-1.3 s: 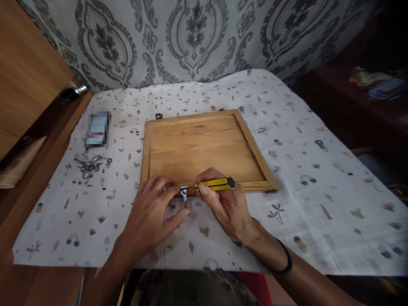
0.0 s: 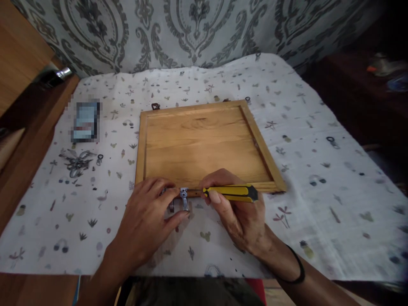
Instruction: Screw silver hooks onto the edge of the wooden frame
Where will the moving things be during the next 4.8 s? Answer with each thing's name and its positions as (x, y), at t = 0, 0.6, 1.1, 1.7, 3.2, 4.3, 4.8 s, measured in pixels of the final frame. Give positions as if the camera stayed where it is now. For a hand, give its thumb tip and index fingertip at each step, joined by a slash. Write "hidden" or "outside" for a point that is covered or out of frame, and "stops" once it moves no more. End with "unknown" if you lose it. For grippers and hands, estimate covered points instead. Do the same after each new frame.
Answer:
yellow and black screwdriver: (228, 193) (224, 195) (225, 196) (224, 197) (227, 191) (221, 192) (215, 190)
left hand: (184, 207)/(181, 196) (185, 205)/(182, 195) (186, 205)/(181, 194) (185, 204)/(182, 196) (187, 208)/(180, 197) (157, 254)/(161, 233) unknown
right hand: (208, 190)/(202, 192) (202, 192)/(199, 194) (201, 193)/(199, 195) (199, 193)/(197, 196) (206, 187)/(200, 190) (200, 189)/(197, 193) (196, 186)/(195, 194)

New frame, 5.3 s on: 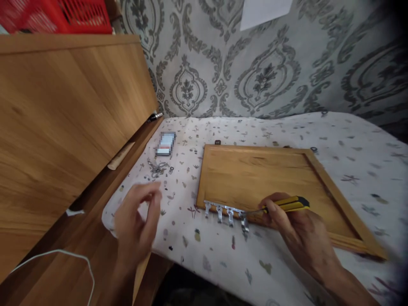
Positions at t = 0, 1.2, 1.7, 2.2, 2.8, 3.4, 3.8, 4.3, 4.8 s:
yellow and black screwdriver: (282, 206) (287, 210) (290, 211) stops
tiny metal screw: hidden (167, 187) (233, 203) (244, 211) (244, 211) (245, 212) hidden hidden hidden
right hand: (263, 199)/(263, 213) (273, 205)/(271, 218) (273, 204)/(269, 213) stops

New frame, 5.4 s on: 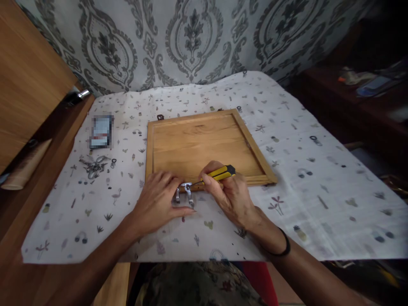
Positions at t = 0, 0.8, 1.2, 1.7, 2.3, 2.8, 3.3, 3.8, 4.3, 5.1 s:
left hand: (194, 211)/(182, 185) (194, 203)/(185, 187) (194, 204)/(185, 186) (192, 193)/(187, 181) (185, 184)/(187, 187) (183, 182)/(186, 187) (187, 185)/(187, 189) (184, 181)/(187, 187) stops

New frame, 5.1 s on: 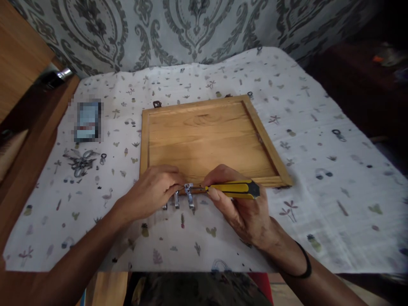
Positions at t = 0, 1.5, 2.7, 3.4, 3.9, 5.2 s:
left hand: (183, 183)/(186, 191) (186, 180)/(189, 186) (189, 184)/(191, 188) (187, 183)/(188, 189) (186, 186)/(188, 196) (196, 207)/(187, 188)

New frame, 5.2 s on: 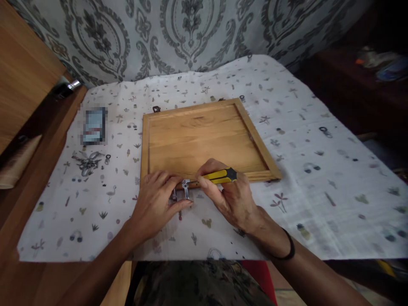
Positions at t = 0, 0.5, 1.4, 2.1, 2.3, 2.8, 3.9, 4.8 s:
yellow and black screwdriver: (215, 178) (215, 177) (210, 168) (196, 160) (195, 159) (201, 160) (193, 160) (189, 163)
right hand: (198, 173)/(198, 182) (197, 175)/(198, 184) (194, 164)/(194, 178) (172, 169)/(185, 168) (186, 160)/(180, 158) (197, 160)/(190, 166) (171, 170)/(187, 163) (168, 169)/(186, 165)

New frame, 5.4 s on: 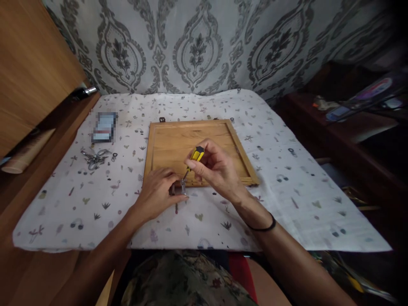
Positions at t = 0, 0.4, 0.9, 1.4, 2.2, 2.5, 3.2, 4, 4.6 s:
right hand: (185, 162)/(193, 158) (184, 163)/(196, 165) (194, 161)/(191, 161) (198, 158)/(194, 154) (177, 165)/(191, 161) (181, 164)/(187, 158) (182, 166)/(182, 163) (181, 167)/(189, 166) (186, 165)/(191, 164)

